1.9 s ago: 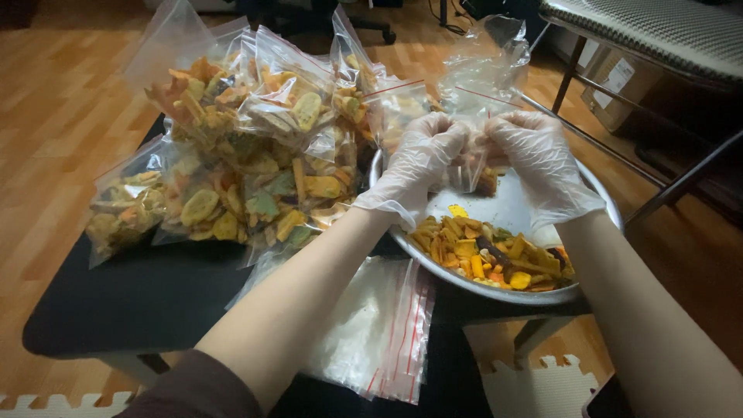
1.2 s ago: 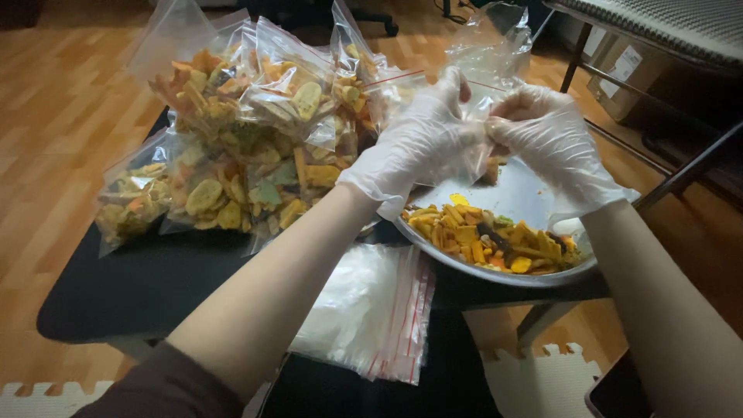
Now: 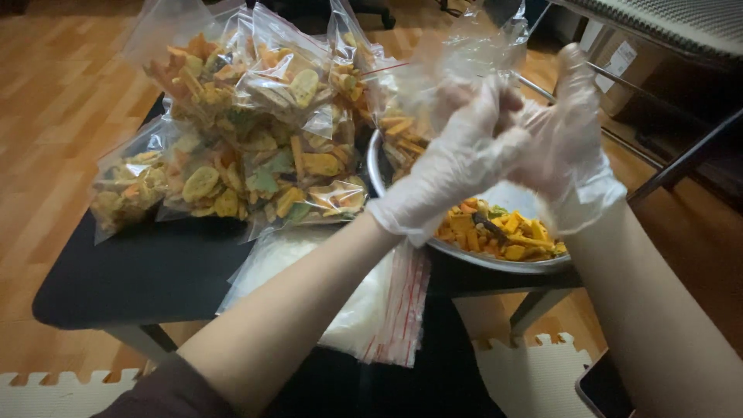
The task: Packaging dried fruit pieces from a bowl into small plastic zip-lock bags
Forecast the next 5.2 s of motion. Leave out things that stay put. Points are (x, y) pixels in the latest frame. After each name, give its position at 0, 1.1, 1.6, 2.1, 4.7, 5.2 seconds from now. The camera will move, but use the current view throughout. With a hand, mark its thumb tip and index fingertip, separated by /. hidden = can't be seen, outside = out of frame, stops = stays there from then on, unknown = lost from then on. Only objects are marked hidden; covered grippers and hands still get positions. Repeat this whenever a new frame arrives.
clear zip-lock bag with red seal: (470, 104) (482, 127) (468, 140) (472, 135) (476, 134) (471, 131)
handful of dried fruit pieces: (493, 232) (493, 232) (493, 232) (493, 232) (507, 117) (486, 100)
left hand: (515, 135)/(522, 117) (491, 185)/(501, 95) (446, 155)/(441, 124) (474, 171)/(457, 120) (497, 170)/(472, 132) (495, 161)/(462, 129)
right hand: (569, 49)/(492, 91) (522, 100)/(526, 106) (514, 77)/(445, 124) (540, 71)/(487, 126) (482, 110)/(473, 113) (498, 39)/(481, 82)

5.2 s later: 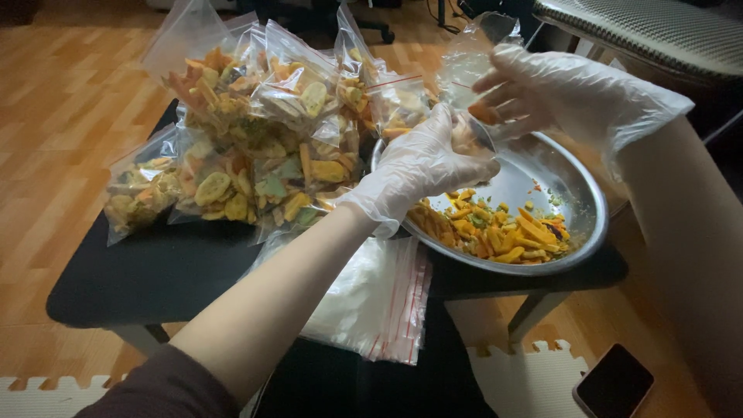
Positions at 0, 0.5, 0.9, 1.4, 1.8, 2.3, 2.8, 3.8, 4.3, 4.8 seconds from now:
clear zip-lock bag with red seal: (469, 142) (473, 139) (475, 137) (471, 136) (475, 140) (472, 138) (444, 150) (469, 149) (467, 146) (449, 150)
handful of dried fruit pieces: (483, 114) (493, 234) (482, 227) (515, 160) (501, 112) (477, 136) (496, 232) (536, 121) (489, 231) (489, 231)
left hand: (491, 170)/(460, 140) (492, 169)/(465, 127) (486, 171)/(457, 137) (498, 170)/(466, 133) (485, 135)/(453, 136) (468, 97)/(475, 119) (473, 126)/(443, 80) (475, 108)/(465, 127) (497, 164)/(469, 110) (468, 127)/(455, 105)
right hand: (494, 58)/(478, 97) (534, 87)/(504, 110) (493, 270)/(454, 205) (499, 188)/(490, 170) (474, 133)/(473, 132) (502, 62)/(489, 86) (499, 150)/(492, 153) (514, 121)/(506, 104) (498, 81)/(494, 98) (470, 204)/(459, 171)

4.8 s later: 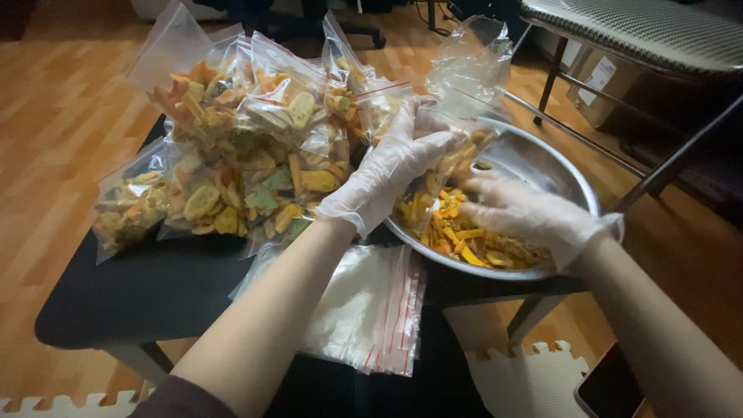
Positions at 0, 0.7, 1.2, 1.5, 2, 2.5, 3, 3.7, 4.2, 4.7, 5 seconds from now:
clear zip-lock bag with red seal: (441, 157) (447, 166) (456, 160) (455, 158) (447, 162) (450, 154) (461, 135) (459, 141) (451, 132) (451, 132) (460, 143)
handful of dried fruit pieces: (476, 237) (485, 220) (502, 104) (492, 130) (489, 241) (489, 241) (489, 241) (489, 241) (489, 241) (485, 226) (537, 111)
left hand: (459, 135)/(446, 112) (465, 143)/(463, 118) (494, 166)/(473, 118) (494, 159)/(472, 117) (461, 117)/(454, 105) (421, 83)/(456, 92) (481, 182)/(471, 155) (475, 148)/(469, 134) (459, 150)/(466, 127) (460, 148)/(463, 131) (454, 176)/(471, 150)
right hand: (465, 210)/(452, 176) (497, 235)/(467, 231) (486, 129)/(475, 110) (473, 88)/(464, 107) (488, 153)/(475, 136) (456, 186)/(442, 171) (475, 131)/(469, 128) (472, 127)/(475, 132) (500, 211)/(496, 210) (504, 239)/(478, 228) (538, 142)/(526, 121)

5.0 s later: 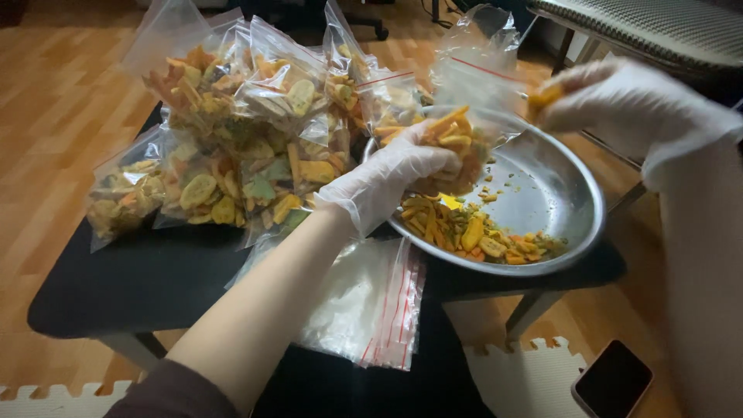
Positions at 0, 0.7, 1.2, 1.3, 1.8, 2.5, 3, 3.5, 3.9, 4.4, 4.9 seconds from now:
clear zip-lock bag with red seal: (462, 134) (469, 138) (456, 113) (453, 114) (411, 141) (415, 156) (422, 156) (420, 159) (428, 156) (419, 153) (416, 155)
handful of dried fruit pieces: (543, 100) (505, 93) (475, 231) (475, 231) (465, 223) (469, 121) (476, 102) (450, 135) (477, 237) (477, 237) (470, 221)
left hand: (456, 168)/(474, 141) (455, 177)/(474, 157) (446, 144)/(468, 118) (439, 148)/(458, 114) (398, 145)/(404, 136) (389, 167)/(398, 163) (389, 172)/(398, 170) (390, 172)/(406, 170) (382, 184)/(406, 173) (407, 166)/(425, 153) (418, 167)/(432, 145)
right hand: (543, 133)/(530, 111) (518, 97)/(500, 89) (491, 180)/(481, 169) (452, 217)/(445, 193) (456, 208)/(450, 191) (466, 114)/(464, 99) (473, 103)/(478, 84) (458, 123)/(451, 110) (505, 63)/(444, 115) (492, 174)/(483, 180) (465, 231)/(453, 206)

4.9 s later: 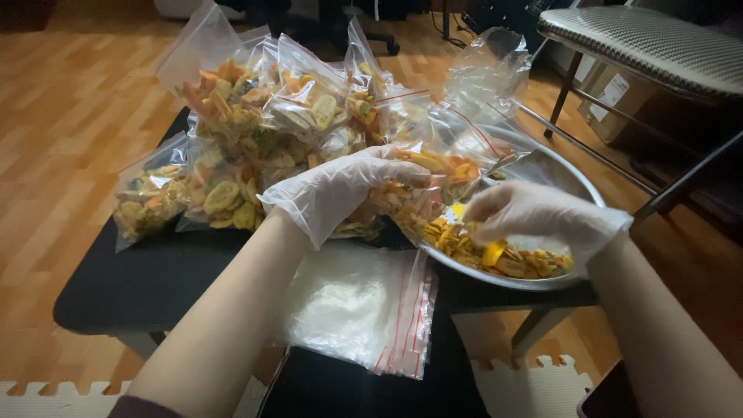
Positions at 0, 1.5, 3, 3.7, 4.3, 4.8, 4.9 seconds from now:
clear zip-lock bag with red seal: (434, 167) (433, 172) (440, 151) (442, 139) stops
handful of dried fruit pieces: (482, 232) (463, 150) (492, 252) stops
left hand: (437, 179)/(449, 159) (430, 191)/(447, 180) (456, 199)/(422, 119) (450, 192)/(396, 99) (421, 187)/(399, 105) stops
right hand: (477, 241)/(465, 218) (467, 149)/(451, 143) (459, 84)/(456, 113) (443, 223)/(414, 204) (477, 230)/(454, 229) (485, 214)/(459, 193) (494, 225)/(472, 209)

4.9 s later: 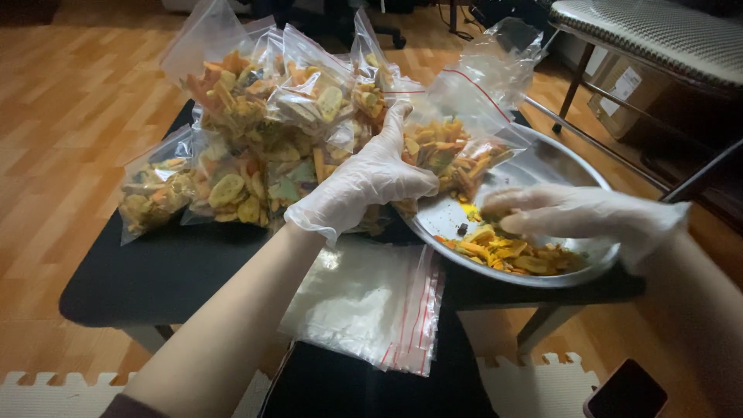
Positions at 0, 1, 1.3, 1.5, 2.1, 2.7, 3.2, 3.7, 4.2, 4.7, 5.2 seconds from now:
clear zip-lock bag with red seal: (449, 134) (468, 147) (468, 152) (472, 156) (478, 142) (466, 128) (451, 125) (450, 124) (444, 122) (445, 124) (452, 124)
handful of dried fruit pieces: (505, 251) (489, 232) (532, 171) (532, 120) (503, 117) (492, 251) (492, 251) (492, 251) (492, 251) (492, 251) (491, 240)
zip-lock bag of orange fruit sticks: (485, 158) (485, 158) (485, 158) (485, 158) (485, 158) (485, 158) (485, 158) (485, 158) (510, 137) (513, 149) (513, 149)
left hand: (429, 184)/(409, 101) (438, 195)/(445, 137) (441, 202)/(448, 127) (446, 205)/(453, 132) (463, 201)/(466, 155) (472, 183)/(460, 124) (466, 164)/(438, 104) (461, 165)/(443, 109) (478, 158)/(449, 111) (475, 161)/(448, 114) (461, 171)/(451, 116)
right hand: (503, 222)/(481, 205) (484, 248)/(460, 222) (518, 179)/(509, 169) (522, 126)/(513, 119) (485, 79)/(484, 96) (535, 110)/(540, 120) (465, 203)/(445, 200) (462, 216)/(456, 189) (445, 166)/(478, 168) (469, 216)/(448, 221) (522, 258)/(491, 235)

